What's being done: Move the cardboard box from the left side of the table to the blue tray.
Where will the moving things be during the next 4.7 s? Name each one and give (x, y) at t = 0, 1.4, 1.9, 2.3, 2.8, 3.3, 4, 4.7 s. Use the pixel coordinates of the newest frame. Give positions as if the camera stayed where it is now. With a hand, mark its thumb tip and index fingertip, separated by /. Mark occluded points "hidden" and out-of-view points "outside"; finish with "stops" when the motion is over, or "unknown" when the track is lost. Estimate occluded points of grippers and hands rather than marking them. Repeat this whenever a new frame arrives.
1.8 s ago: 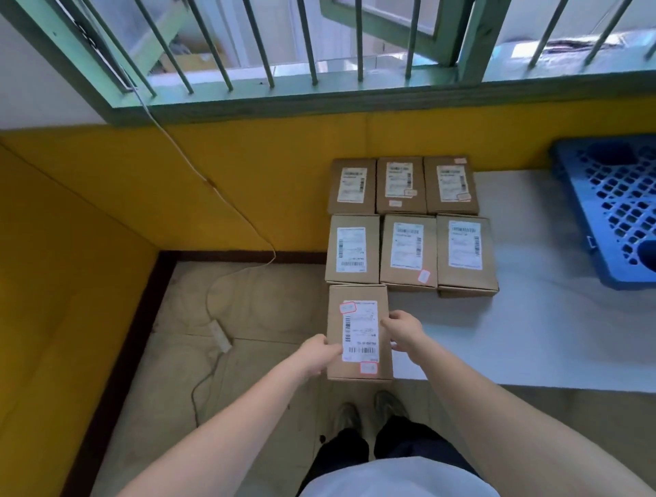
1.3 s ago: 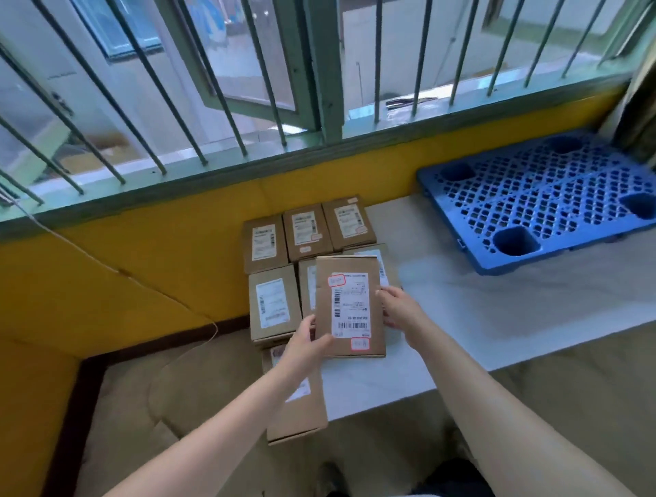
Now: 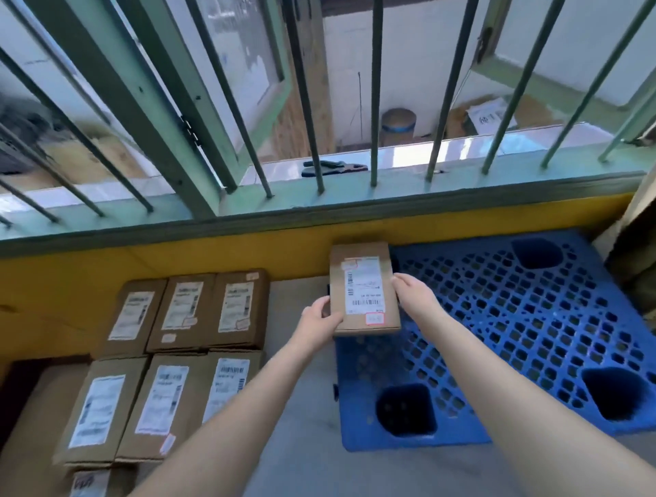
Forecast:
cardboard box with red scribble on label: (97, 482) outside outside outside (270, 420) (374, 385) (372, 380) (377, 375)
left hand: (343, 313)/(333, 297) outside outside outside (236, 496)/(241, 480) (371, 452)/(354, 421) (328, 418)/(308, 391) (179, 445)/(176, 435)
right hand: (393, 276)/(390, 273) (77, 482)/(94, 491) outside outside (267, 415)/(281, 406) (407, 389)/(401, 389) (370, 359)/(377, 334) (232, 380)/(256, 362)

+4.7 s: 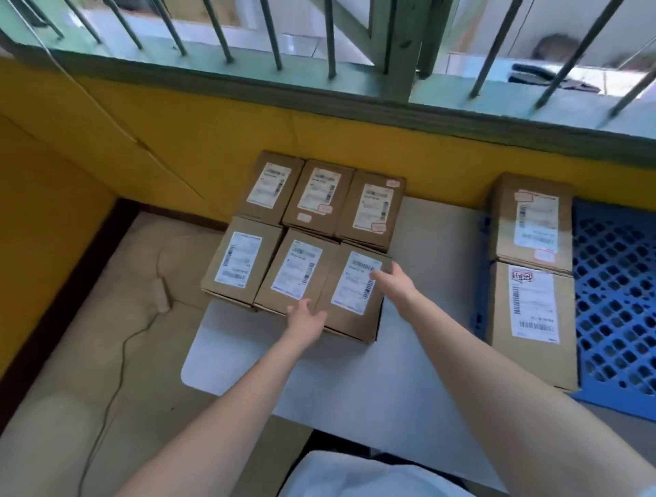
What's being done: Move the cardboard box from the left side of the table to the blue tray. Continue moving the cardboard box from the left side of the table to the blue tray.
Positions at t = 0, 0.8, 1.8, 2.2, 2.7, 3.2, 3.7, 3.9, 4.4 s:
cardboard box with white label: (353, 291) (359, 298) outside (638, 245) (600, 237) stops
cardboard box with white label: hidden hidden (358, 293) (358, 293) (358, 293) (358, 293) (358, 293) (355, 292) (370, 310)
left hand: (321, 312)/(310, 304) (325, 335)/(328, 328) (653, 305)/(640, 301) (630, 282)/(621, 285) (573, 289)/(565, 254) (522, 290)/(496, 262) (359, 327)/(342, 321) (347, 327)/(325, 310) (362, 333)/(355, 327)
right hand: (376, 275)/(392, 267) (387, 268)/(393, 258) outside outside (643, 289)/(649, 269) (606, 228)/(616, 202) (408, 260)/(415, 242) (383, 274)/(390, 259) (380, 282)/(394, 279)

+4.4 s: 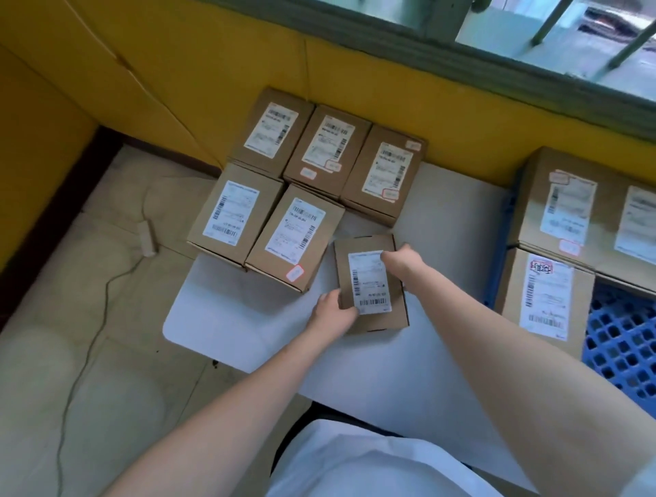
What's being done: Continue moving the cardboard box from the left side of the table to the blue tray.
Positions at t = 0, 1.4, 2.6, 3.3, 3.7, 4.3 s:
cardboard box with white label: (370, 283) outside (622, 351) stops
left hand: (360, 308)/(352, 300) (652, 396)/(650, 405) (591, 401)/(570, 324) (302, 281)/(281, 281) (261, 277)/(247, 263) (272, 272)/(260, 267)
right hand: (386, 255)/(400, 253) outside outside (386, 226)/(394, 208) (337, 219)/(343, 199) (345, 212)/(352, 208)

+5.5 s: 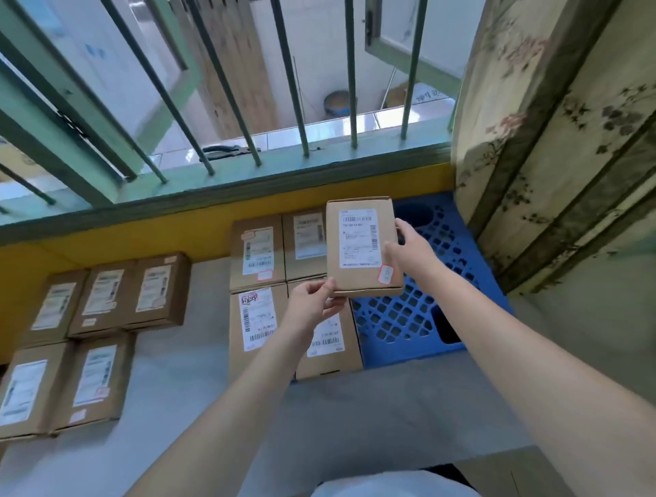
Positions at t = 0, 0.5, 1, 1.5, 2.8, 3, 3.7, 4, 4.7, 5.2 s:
cardboard box with white label and pink corner sticker: (362, 245) (376, 230) (364, 231) stops
cardboard box with white label and two small stickers: (93, 380) (93, 380) (93, 380) (93, 380) (91, 386) (99, 393) (187, 288) (321, 276) (395, 308) (387, 313)
left hand: (333, 280)/(334, 286) (365, 267)/(353, 254) (352, 273)/(334, 249) (275, 276)/(257, 262) (51, 433)/(57, 435) (54, 441)/(53, 433) (133, 316)/(146, 328) (282, 302)/(287, 321) (386, 359)/(378, 348) (370, 356)/(362, 337)
right hand: (387, 243)/(381, 224) (400, 233)/(394, 224) (381, 265)/(380, 228) (306, 224)/(320, 196) (111, 363)/(123, 341) (122, 363)/(136, 346) (204, 262)/(222, 243) (343, 272)/(344, 259) (417, 295)/(411, 286) (408, 295)/(406, 292)

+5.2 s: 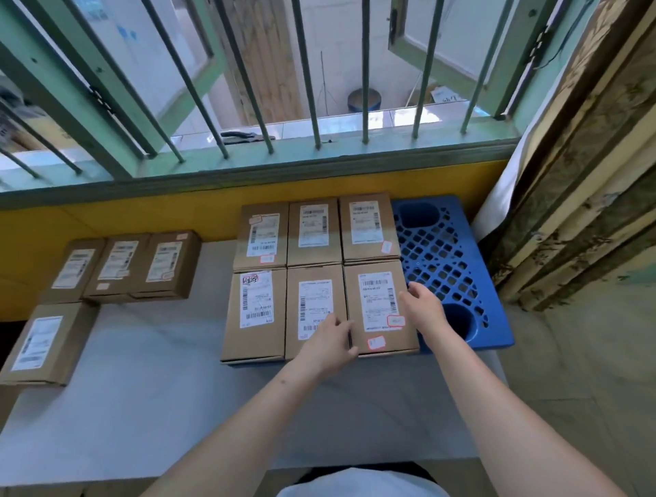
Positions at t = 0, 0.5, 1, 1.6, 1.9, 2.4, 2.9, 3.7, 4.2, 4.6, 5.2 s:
cardboard box with white label: (39, 342) (39, 342) (39, 342) (40, 343) (36, 349) (95, 315) (344, 289) (445, 235) (421, 223) stops
left hand: (356, 344)/(352, 326) (198, 330)/(198, 318) (3, 394)/(10, 387) outside/(8, 376) outside (32, 352)/(30, 350) (293, 335)/(297, 325) (440, 283)/(424, 259) (423, 256)/(406, 238) (406, 247)/(388, 232) (89, 373)/(74, 359)
right hand: (400, 290)/(399, 288) (227, 248)/(243, 232) (52, 312)/(67, 293) (63, 316)/(79, 300) (67, 320)/(84, 310) (127, 291)/(133, 275) (370, 275)/(402, 240) (477, 238)/(478, 223) (443, 236)/(448, 216) (414, 221)/(419, 202) (79, 308)/(102, 279)

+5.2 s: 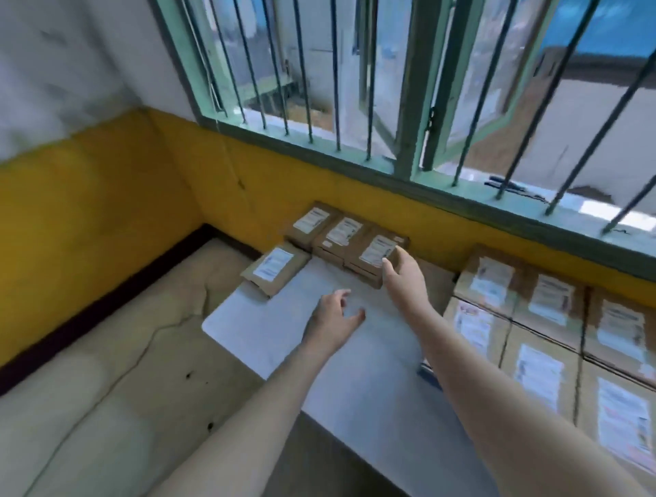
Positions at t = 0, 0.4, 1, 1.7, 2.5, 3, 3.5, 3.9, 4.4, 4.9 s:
cardboard box with white label: (274, 264) (274, 264) (275, 266) (294, 259) outside outside outside outside outside hidden
left hand: (365, 308)/(349, 290) (264, 290)/(256, 285) (250, 267)/(247, 266) (263, 263)/(267, 266) (636, 457)/(618, 421) outside outside outside (407, 298)/(403, 286) (331, 280)/(329, 275)
right hand: (384, 259)/(396, 246) (294, 245)/(306, 241) (298, 257)/(311, 252) (322, 254)/(339, 258) outside outside outside outside (462, 268)/(476, 262) (385, 251)/(400, 252)

